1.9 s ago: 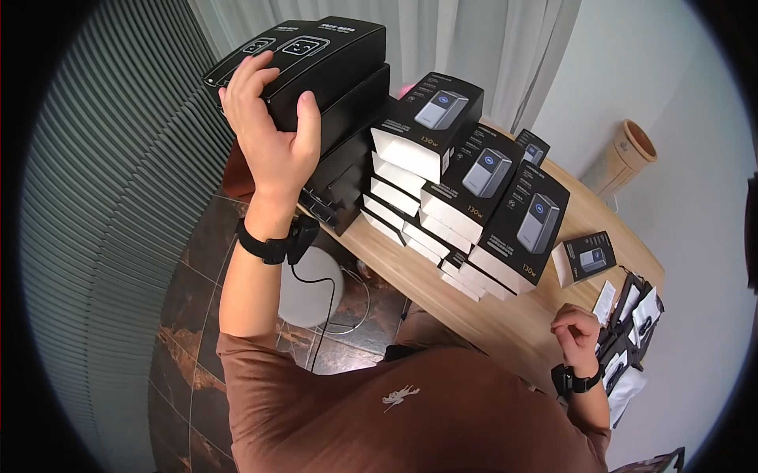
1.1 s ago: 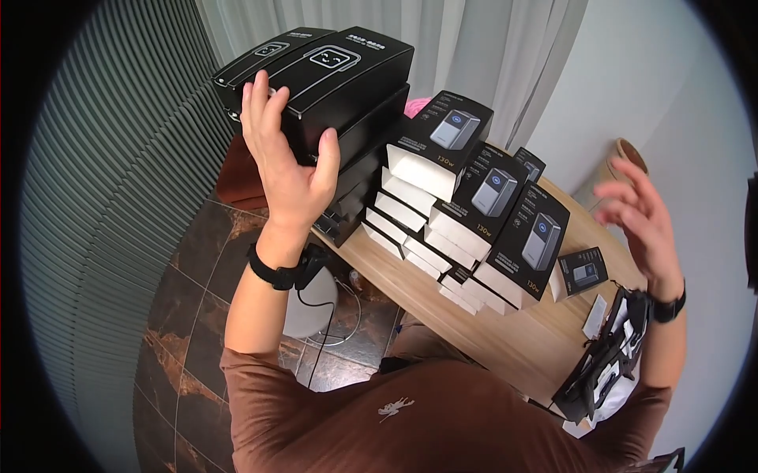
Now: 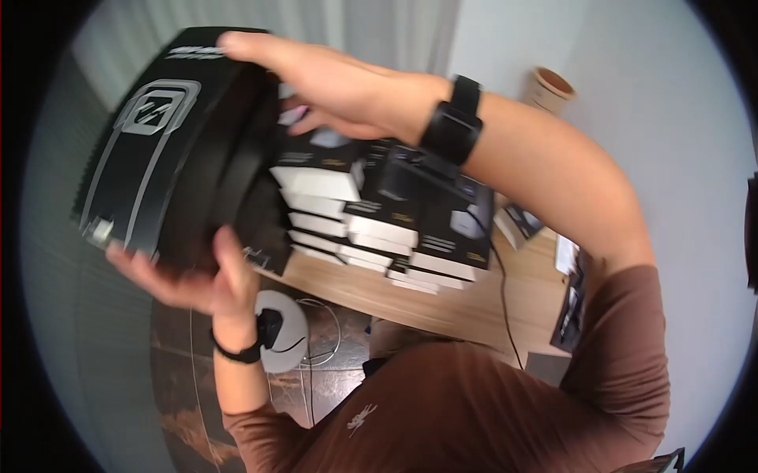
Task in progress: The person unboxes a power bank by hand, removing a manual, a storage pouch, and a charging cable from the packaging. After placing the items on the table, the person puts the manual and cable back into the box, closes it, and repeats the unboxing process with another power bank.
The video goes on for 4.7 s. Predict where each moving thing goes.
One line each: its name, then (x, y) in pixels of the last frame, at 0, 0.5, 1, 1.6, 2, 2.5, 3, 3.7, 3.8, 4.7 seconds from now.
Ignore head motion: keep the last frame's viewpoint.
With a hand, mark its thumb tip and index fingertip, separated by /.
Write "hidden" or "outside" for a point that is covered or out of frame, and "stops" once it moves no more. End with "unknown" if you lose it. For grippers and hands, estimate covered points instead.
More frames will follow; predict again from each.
first stack of black robot-print boxes: (178, 148) (534, 191) (551, 117) (497, 146) stops
second stack of black robot-print boxes: (243, 195) (243, 195) (243, 195) (243, 195) (243, 195) (236, 185) (222, 202) (232, 375) (288, 356) (559, 148)
left hand: (217, 220)/(135, 235) (459, 312)/(475, 358) (373, 352)/(378, 363) (268, 293)/(228, 283) (222, 264)/(197, 243) (223, 250)/(214, 235) (213, 276)/(188, 262) (227, 442)/(158, 327) (268, 464)/(179, 324) (354, 341)/(336, 285)
right hand: (226, 44)/(238, 68) (619, 101)/(546, 85) (568, 97)/(557, 98) (517, 131)/(506, 137) (415, 8)/(405, 16) (235, 142)/(267, 143) (190, 159)/(230, 157) (290, 308)/(288, 164) (457, 287)/(381, 122) (572, 129)/(563, 124)

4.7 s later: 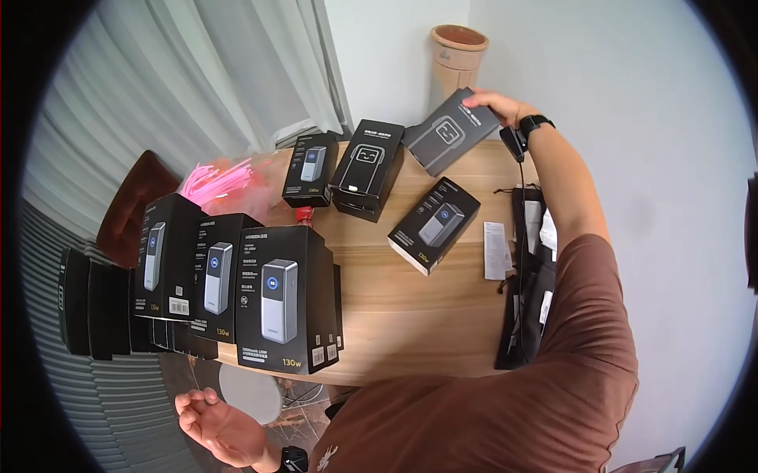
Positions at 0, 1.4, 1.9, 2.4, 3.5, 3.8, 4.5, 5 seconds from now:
second stack of black robot-print boxes: (450, 132) (404, 194) stops
third stack of black robot-print boxes: (73, 319) (73, 319) (73, 319) (73, 311) (320, 97) (365, 118) (346, 140) (346, 140)
left hand: (214, 445)/(188, 410) (136, 395)/(122, 392) (69, 358)/(69, 352) (70, 354)/(68, 329) (171, 450)/(128, 443) (186, 419)/(172, 422) (111, 367)/(112, 357) (102, 340)/(115, 331)
right hand: (465, 98)/(460, 93) (440, 38)/(430, 43) (49, 273)/(70, 219) (46, 274)/(66, 261) (337, 14)/(333, 33) (379, 73)/(371, 77) (212, 42)/(224, 45) (85, 295)/(105, 272)

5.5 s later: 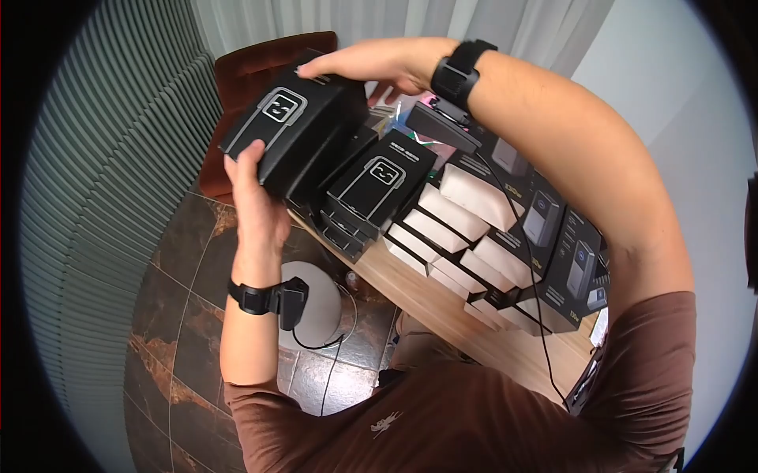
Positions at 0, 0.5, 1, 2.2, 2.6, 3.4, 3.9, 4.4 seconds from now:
fourth stack of black robot-print boxes: (290, 128) (269, 230) (715, 273) (626, 234) (619, 226) (631, 233) stops
stack of black 130W box sleeves: (572, 274) (572, 274) (572, 274) (572, 274) (572, 274) (579, 262) (558, 255) (563, 253)
left hand: (247, 139)/(259, 130) (152, 360)/(158, 267) (700, 333)/(705, 245) (656, 242)/(641, 217) (553, 423)/(566, 401) (472, 337)/(474, 329) (445, 315)/(448, 311) (454, 351)/(466, 353)
right hand: (292, 75)/(312, 91) (525, 45)/(431, 67) unknown

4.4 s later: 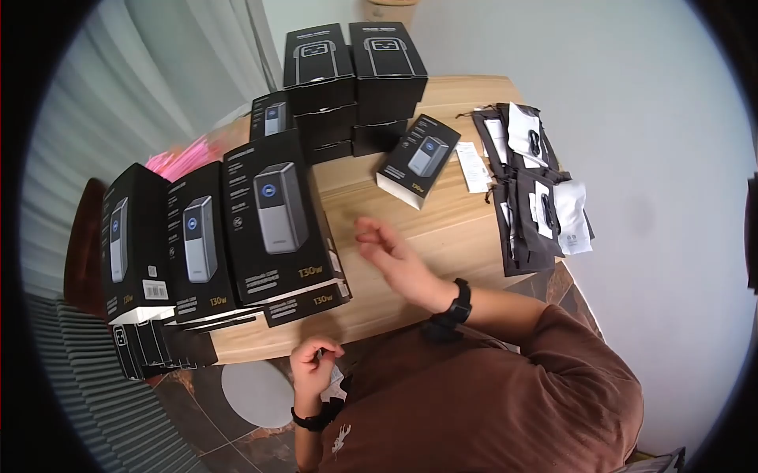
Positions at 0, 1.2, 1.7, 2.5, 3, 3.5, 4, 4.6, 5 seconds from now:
empty black 130W box sleeve: (419, 160) (277, 179) (186, 240) stops
black 130W power bank package sleeve: (271, 117) (271, 117) (271, 117) (271, 117) (271, 117) (269, 117) (260, 110) (209, 102) outside
left hand: (328, 353)/(334, 349) (358, 335)/(370, 333) (343, 328)/(355, 325) (316, 340)/(318, 341) (312, 337)/(317, 339) (319, 334)/(322, 330) (318, 335)/(320, 329) (321, 336)/(323, 332) (337, 330)/(329, 338)
right hand: (365, 244)/(360, 220) (371, 278)/(350, 286) (256, 291)/(269, 274) (331, 191)/(303, 141) (305, 187)/(291, 172) (259, 170)/(242, 154) (263, 149)/(240, 138) (230, 96)/(202, 78) (347, 5)/outside

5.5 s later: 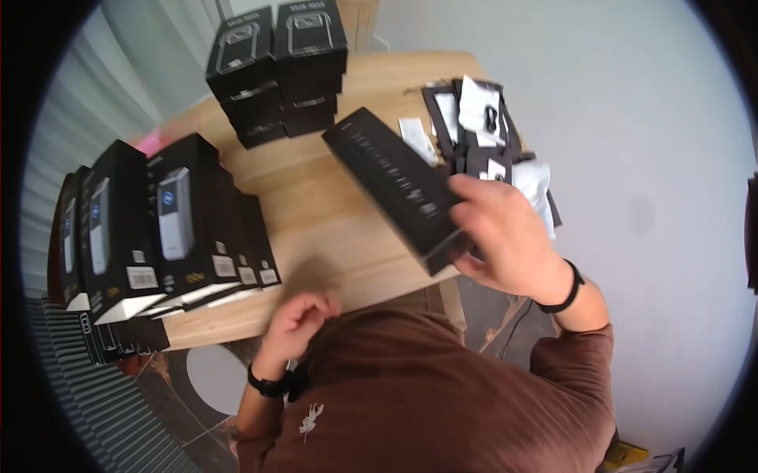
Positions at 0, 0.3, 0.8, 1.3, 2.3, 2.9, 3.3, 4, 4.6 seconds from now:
black 130W power bank package sleeve: (397, 189) (379, 240) (374, 243) (384, 251) (343, 204) (352, 188) (336, 192) (324, 195) (324, 195)
black robot-print inner box: hidden hidden hidden hidden (438, 282) (422, 242) (416, 231) (403, 229) (414, 228)
left hand: (321, 316)/(325, 311) (328, 264)/(311, 229) (339, 217)/(325, 192) (339, 216)/(337, 211) (276, 179)/(269, 176) (344, 223)/(344, 209) (331, 255)/(341, 239) (384, 299)/(374, 244) (383, 241)/(375, 176)
right hand: (466, 243)/(448, 211) (406, 294)/(382, 295) (410, 302)/(401, 261) (405, 306)/(406, 245) (485, 304)/(472, 264) (455, 281)/(453, 244) (441, 273)/(446, 238) (425, 281)/(440, 237) (431, 204)/(454, 148)

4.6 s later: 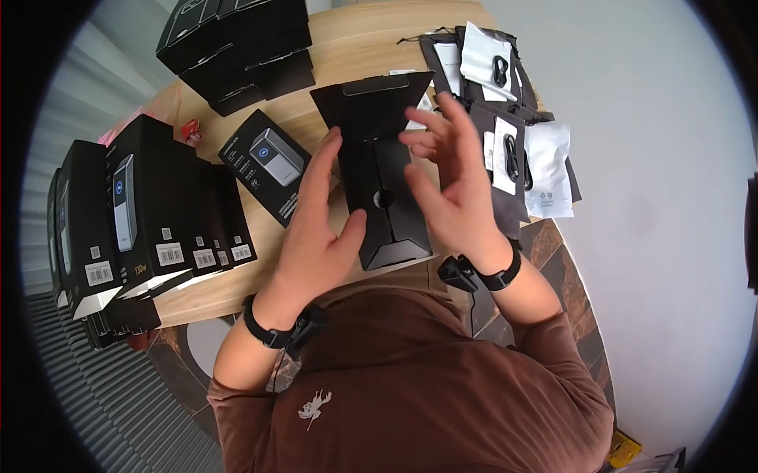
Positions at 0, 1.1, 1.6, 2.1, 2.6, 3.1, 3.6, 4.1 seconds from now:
black robot-print inner box: (385, 201) (380, 182) (380, 203) (372, 181) (372, 197) (370, 208) (371, 212) (381, 217)
white manual and coiled black cable: hidden hidden (378, 201) (373, 193) (369, 186) (384, 219) (389, 229) (392, 217)
left hand: (351, 216)/(335, 137) (379, 237)/(390, 219) (338, 245)/(339, 230) (367, 245)/(376, 231) (374, 253)/(379, 244) stops
right hand: (409, 171)/(438, 98) (411, 265)/(392, 255) (436, 237)/(429, 224) (384, 206)/(370, 186) (395, 219)/(397, 215) (394, 203)/(389, 199) (396, 203)/(387, 196) (416, 210)/(392, 200)

